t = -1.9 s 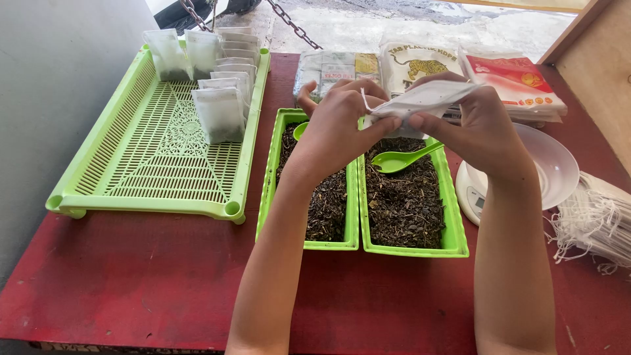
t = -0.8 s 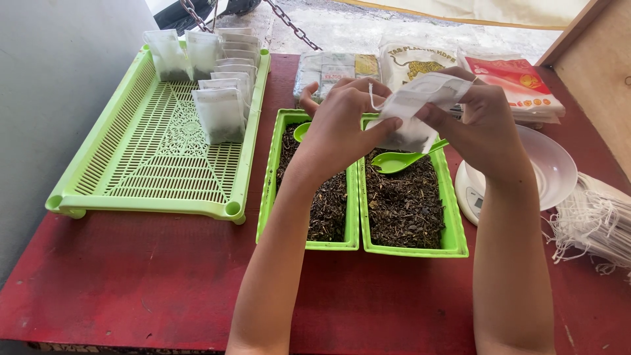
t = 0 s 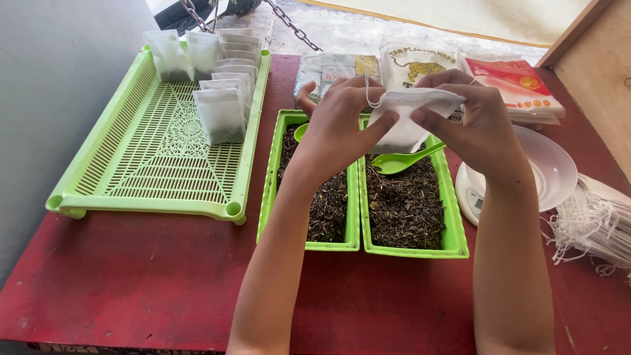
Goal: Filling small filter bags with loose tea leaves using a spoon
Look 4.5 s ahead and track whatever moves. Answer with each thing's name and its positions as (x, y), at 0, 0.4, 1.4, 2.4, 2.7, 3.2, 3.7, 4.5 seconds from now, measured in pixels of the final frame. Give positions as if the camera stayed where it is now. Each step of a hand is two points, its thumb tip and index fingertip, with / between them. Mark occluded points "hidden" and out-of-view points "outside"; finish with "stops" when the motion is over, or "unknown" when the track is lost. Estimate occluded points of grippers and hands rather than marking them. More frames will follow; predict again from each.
white drawstring filter bag: (407, 118) (407, 125) (405, 140) (398, 137) (399, 141) (388, 141) (391, 148) (388, 149)
left hand: (396, 113)/(396, 111) (404, 117)/(395, 103) (403, 113)/(402, 114) (403, 122)/(380, 90) (405, 117)/(393, 115) (397, 114)/(394, 114) (400, 121)/(393, 123) (404, 123)/(393, 130)
right hand: (415, 114)/(414, 99) (413, 116)/(412, 105) (409, 119)/(406, 106) (415, 120)/(417, 112) (412, 120)/(418, 114) (412, 123)/(406, 116) (410, 122)/(413, 121) (406, 129)/(402, 125)

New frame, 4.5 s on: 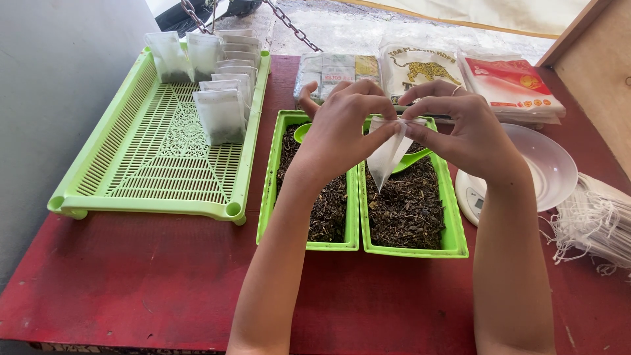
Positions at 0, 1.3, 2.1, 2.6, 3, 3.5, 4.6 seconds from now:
white drawstring filter bag: (386, 149) (393, 134) (382, 125) (384, 128) (383, 129) (383, 130) (373, 137)
green plastic spoon: (408, 160) (408, 160) (408, 160) (396, 148) (397, 144) (401, 154) (440, 132)
left hand: (403, 123)/(392, 129) (399, 167)/(376, 155) (375, 160)/(356, 144) (374, 163)/(357, 143) (375, 161)/(357, 146) (375, 160)/(356, 147) (359, 164)/(346, 151)
right hand: (405, 129)/(401, 125) (421, 124)/(420, 108) (439, 145)/(449, 153) (416, 132)/(414, 129) (416, 120)/(419, 115) (416, 134)/(416, 137) (477, 99)/(476, 105)

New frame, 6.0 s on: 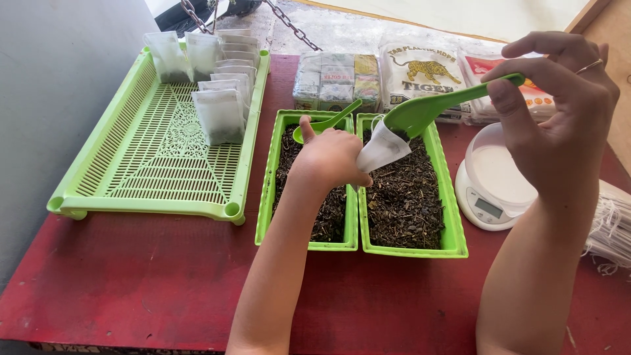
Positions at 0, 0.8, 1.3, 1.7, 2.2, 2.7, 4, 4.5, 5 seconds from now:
white drawstring filter bag: (379, 152) (370, 139) (374, 140) (379, 131) (388, 121) (393, 118) (419, 91) (418, 103) (404, 99)
green plastic spoon: (437, 105) (443, 97) (405, 154) (404, 162) stops
left hand: (370, 184)/(349, 170) (364, 168)/(342, 162) (366, 171)/(345, 165) (372, 159)/(349, 154) (388, 152)/(362, 146) (401, 159)/(371, 140) (398, 137)/(388, 136) (396, 135)/(397, 128) (400, 136)/(377, 135)
right hand: (491, 76)/(488, 79) (497, 70)/(499, 73) (425, 127)/(443, 147) (427, 134)/(431, 130) (396, 155)/(390, 123) (409, 115)/(409, 113) (419, 121)/(419, 104) (408, 125)/(409, 94) (412, 113)/(403, 107)

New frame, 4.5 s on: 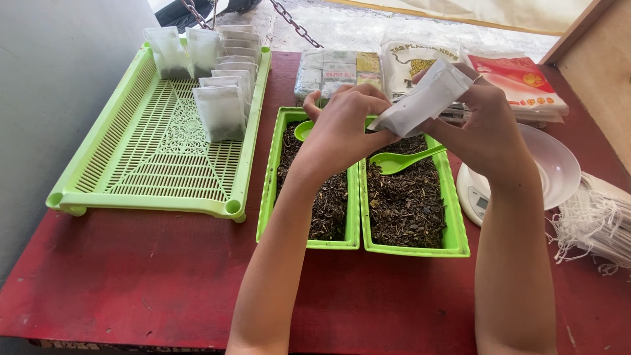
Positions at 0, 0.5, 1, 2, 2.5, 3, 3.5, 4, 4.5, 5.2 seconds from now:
white drawstring filter bag: (422, 101) (408, 97) (401, 126) (395, 112) (395, 113) (396, 111) (399, 111) (420, 111) (477, 105) (544, 116)
left hand: (400, 133)/(401, 126) (403, 134)/(380, 133) (391, 126)/(394, 122) (372, 112)/(366, 113) (369, 113)/(365, 116) (369, 110)/(366, 111) (370, 109)/(369, 110) (386, 104)/(385, 106) (447, 92)/(446, 93) (518, 96)/(512, 98)
right hand: (412, 123)/(413, 92) (416, 111)/(407, 104) (407, 131)/(399, 129) (414, 118)/(424, 113) (417, 115)/(423, 112) (421, 113)/(428, 111) (431, 109)/(433, 107) (451, 107)/(451, 103) (509, 102)/(509, 99) (579, 119)/(578, 117)

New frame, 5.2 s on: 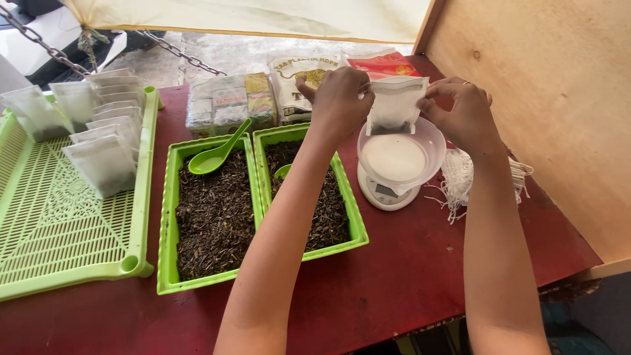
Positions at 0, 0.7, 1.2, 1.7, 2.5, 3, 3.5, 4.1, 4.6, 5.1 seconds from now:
white drawstring filter bag: (395, 106) (409, 113) (404, 113) (401, 112) (399, 112) (401, 113) (403, 111) (354, 104) (265, 103) (159, 99)
left hand: (369, 93)/(367, 96) (385, 99)/(387, 101) (381, 101)/(383, 100) (376, 108)/(375, 103) (376, 111)/(375, 109) (387, 114)/(379, 108) (380, 110)/(380, 109) (334, 102)/(328, 105) (246, 97)/(246, 103) (139, 97)/(140, 108)
right hand: (421, 103)/(421, 101) (429, 115)/(429, 112) (420, 114)/(421, 111) (416, 117)/(418, 112) (414, 118)/(418, 109) (416, 116)/(420, 104) (418, 111)/(420, 110) (376, 98)/(379, 98) (292, 94)/(294, 95) (188, 88)/(193, 89)

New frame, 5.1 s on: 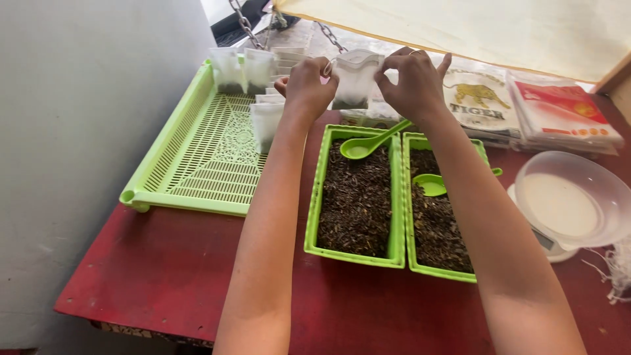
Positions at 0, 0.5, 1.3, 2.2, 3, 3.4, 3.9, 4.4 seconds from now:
white drawstring filter bag: (355, 81) (283, 64) (248, 60) (260, 74) stops
left hand: (332, 74)/(329, 84) (259, 59)/(261, 69) (224, 53)/(227, 58) (235, 78)/(243, 74) (239, 71)/(245, 63) (287, 84)/(295, 90) (355, 102)/(350, 103) (428, 126)/(423, 130)
right hand: (377, 76)/(379, 78) (305, 56)/(304, 60) (265, 53)/(266, 55) (272, 68)/(273, 73) (283, 70)/(284, 72) (316, 86)/(316, 85) (362, 113)/(361, 110) (450, 135)/(449, 133)

